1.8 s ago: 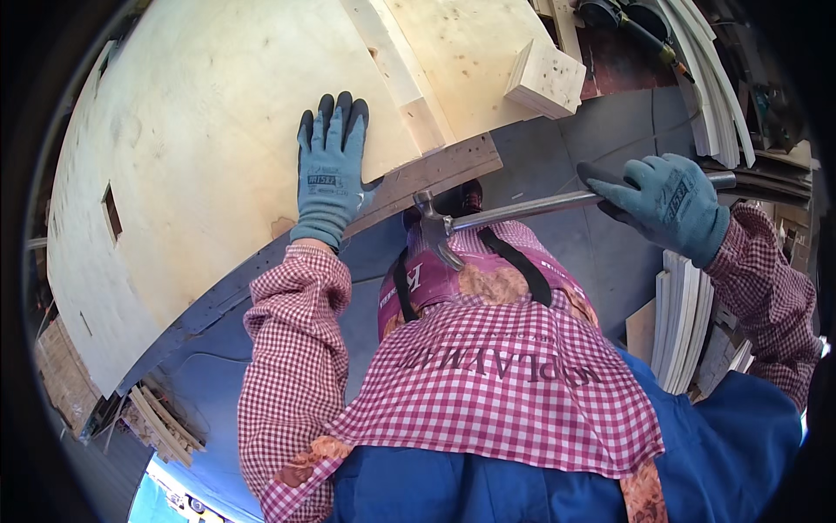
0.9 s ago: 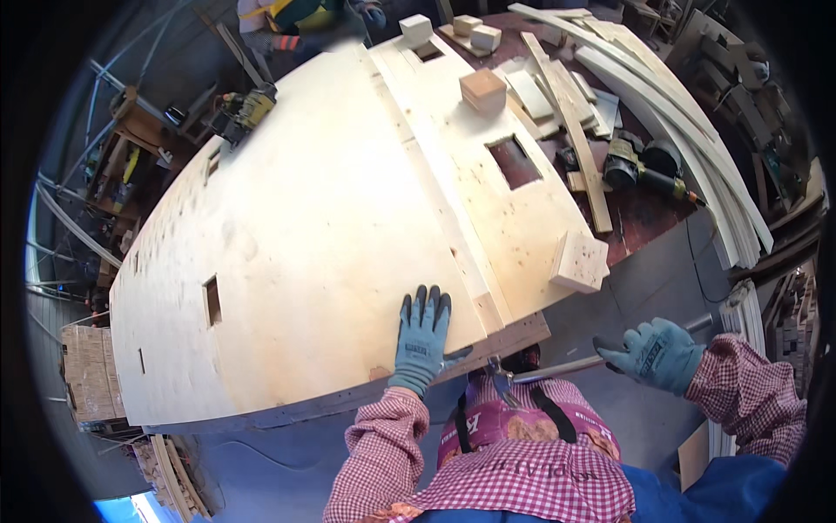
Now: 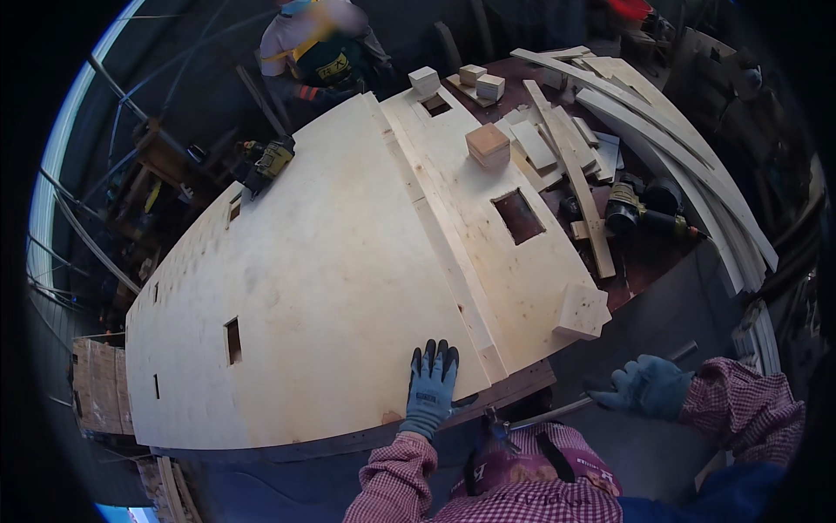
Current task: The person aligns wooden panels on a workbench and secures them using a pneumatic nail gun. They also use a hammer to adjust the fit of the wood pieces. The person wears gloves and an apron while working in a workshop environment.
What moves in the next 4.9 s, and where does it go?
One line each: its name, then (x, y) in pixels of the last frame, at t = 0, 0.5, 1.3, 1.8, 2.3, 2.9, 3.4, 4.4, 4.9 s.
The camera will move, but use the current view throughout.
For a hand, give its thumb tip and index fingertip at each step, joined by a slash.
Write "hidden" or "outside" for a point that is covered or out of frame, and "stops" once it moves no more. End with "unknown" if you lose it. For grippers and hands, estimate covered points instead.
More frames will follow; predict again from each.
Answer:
steel claw hammer: (562, 412) (561, 413) (557, 404) (558, 421) (559, 420) (555, 433) (530, 323) (523, 312) (526, 328)
right hand: (622, 391)/(598, 391) (625, 408)/(610, 397) (618, 405)/(604, 388) (621, 417)/(605, 394) (616, 422)/(608, 402) (612, 437)/(604, 416) (559, 394)/(557, 370) (536, 377)/(541, 356) unknown

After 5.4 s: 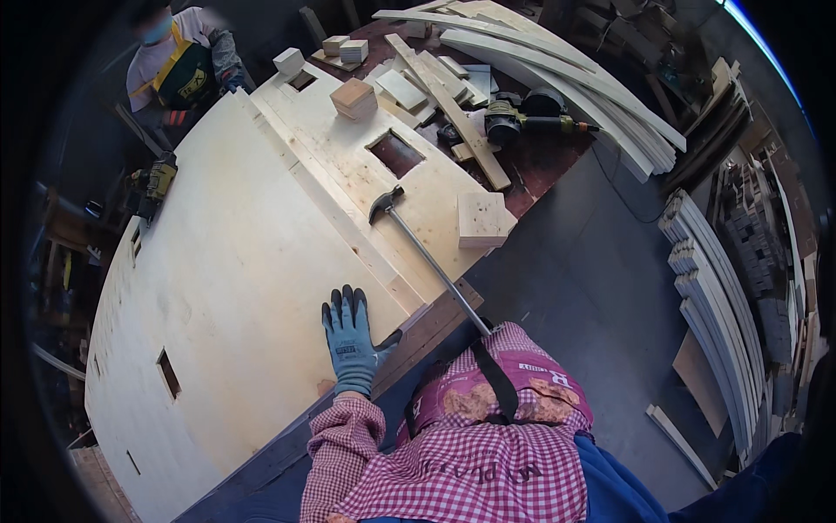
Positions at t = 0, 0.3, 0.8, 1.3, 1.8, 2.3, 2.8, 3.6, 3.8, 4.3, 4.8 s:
steel claw hammer: (430, 259) (430, 259) (430, 259) (426, 253) (439, 252) (479, 313) (455, 406) (424, 389) (427, 383) (426, 384) (442, 398)
left hand: (397, 333)/(357, 289) (402, 333)/(362, 292) (395, 339)/(358, 301) (400, 336)/(363, 297) (401, 331)/(361, 290) (386, 332)/(358, 292) (328, 328)/(298, 296) (322, 319)/(292, 287) unknown

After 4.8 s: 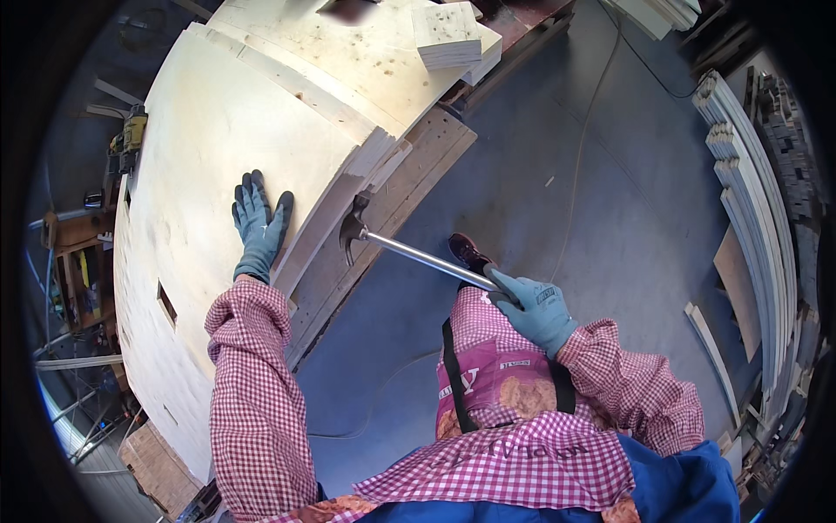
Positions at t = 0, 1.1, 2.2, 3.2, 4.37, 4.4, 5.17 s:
steel claw hammer: (425, 259) (526, 18) outside stops
yellow and black pneumatic nail gun: outside outside outside (390, 86) (240, 92) (243, 91) (219, 67)
left hand: (288, 197)/(255, 172) (290, 195)/(259, 197) (308, 190)/(266, 193) (304, 184)/(279, 160) (295, 180)/(268, 158) stops
right hand: (500, 302)/(494, 268) (535, 82)/(546, 71) outside (527, 187)/(507, 143) (341, 118)/(366, 100) (340, 120)/(368, 102) (274, 87)/(299, 73)

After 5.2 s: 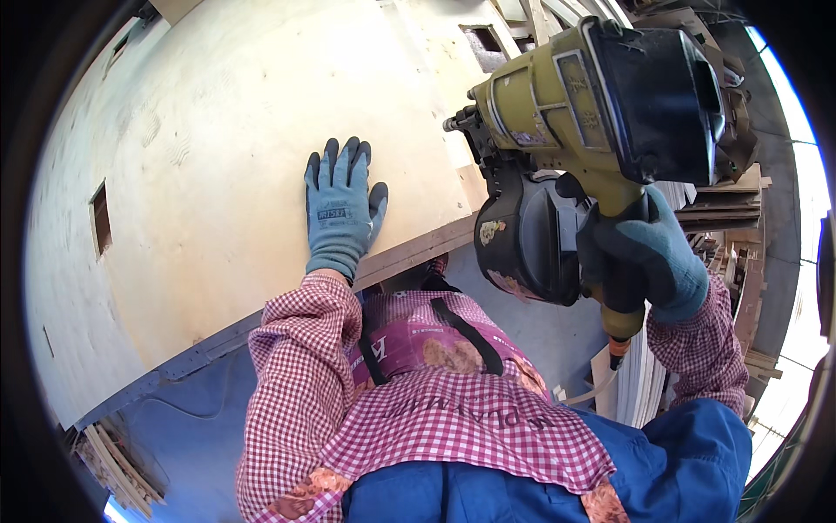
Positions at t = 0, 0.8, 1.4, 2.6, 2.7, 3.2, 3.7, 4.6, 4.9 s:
steel claw hammer: (588, 128) (588, 128) (588, 128) (630, 167) (648, 180) (596, 252) (704, 306) (643, 239) (518, 254)
yellow and black pneumatic nail gun: (581, 157) (294, 106) (172, 195) stops
left hand: (375, 185)/(364, 143) (255, 273)/(214, 260) (232, 379)/(181, 369) (360, 190)/(319, 161) (362, 186)/(322, 157) (372, 210)/(308, 155) unknown
right hand: (595, 235)/(577, 206) (295, 170)/(306, 118) (350, 157)/(326, 100) (610, 207)/(601, 214) (620, 232)/(607, 238) (585, 312)/(551, 317) (630, 354)/(590, 335) (602, 323)/(573, 321) (544, 307)/(530, 315)

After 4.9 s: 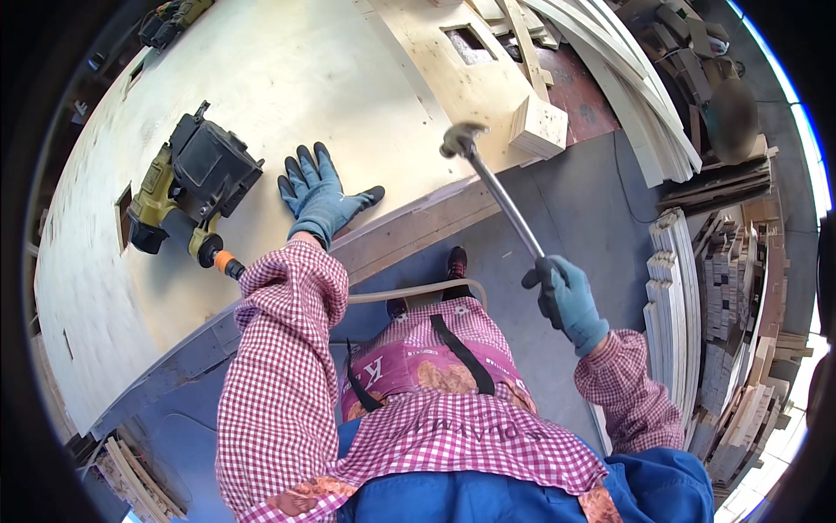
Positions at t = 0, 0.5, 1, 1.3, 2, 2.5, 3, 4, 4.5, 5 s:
steel claw hammer: (507, 209) (495, 170) (634, 211) (626, 159) (601, 68) stops
narrow plywood panel with two cutouts: outside outside outside outside (454, 37) (459, 37) (460, 62) (454, 24) (457, 15) (453, 17)
left hand: (380, 199)/(319, 150) (377, 197)/(314, 150) (368, 201)/(307, 151) (355, 211)/(307, 163) (479, 142)/(480, 150) (475, 136)/(469, 143) (463, 123)/(459, 131) (457, 126)/(460, 131) (457, 135)/(460, 138) (435, 167)/(385, 144)
right hand: (545, 262)/(532, 274) (517, 225)/(508, 245) (612, 259)/(594, 268) (611, 195)/(607, 193) (586, 130)/(568, 126) (536, 186)/(536, 135) (533, 154)/(538, 125) (559, 90)/(552, 94) (556, 92)/(551, 94) (552, 95)/(547, 97)

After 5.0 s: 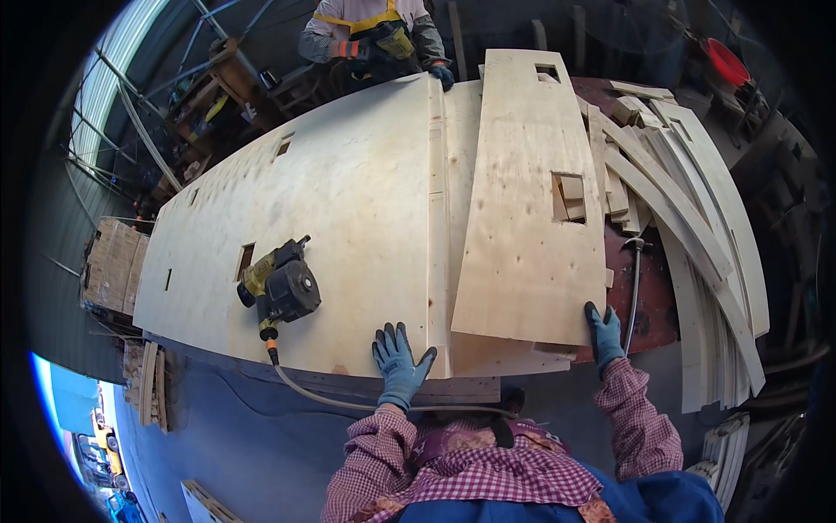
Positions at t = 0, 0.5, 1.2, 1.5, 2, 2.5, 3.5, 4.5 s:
steel claw hammer: (635, 290) (635, 290) (635, 290) (635, 290) (635, 290) (632, 287) (645, 309) (640, 317)
right hand: (589, 305)/(592, 303) (596, 305)/(597, 300) (606, 302)/(609, 297) (606, 303)/(610, 298) (626, 294)/(625, 290) (614, 352)/(638, 343) (644, 357)/(631, 367) (631, 363)/(628, 366)

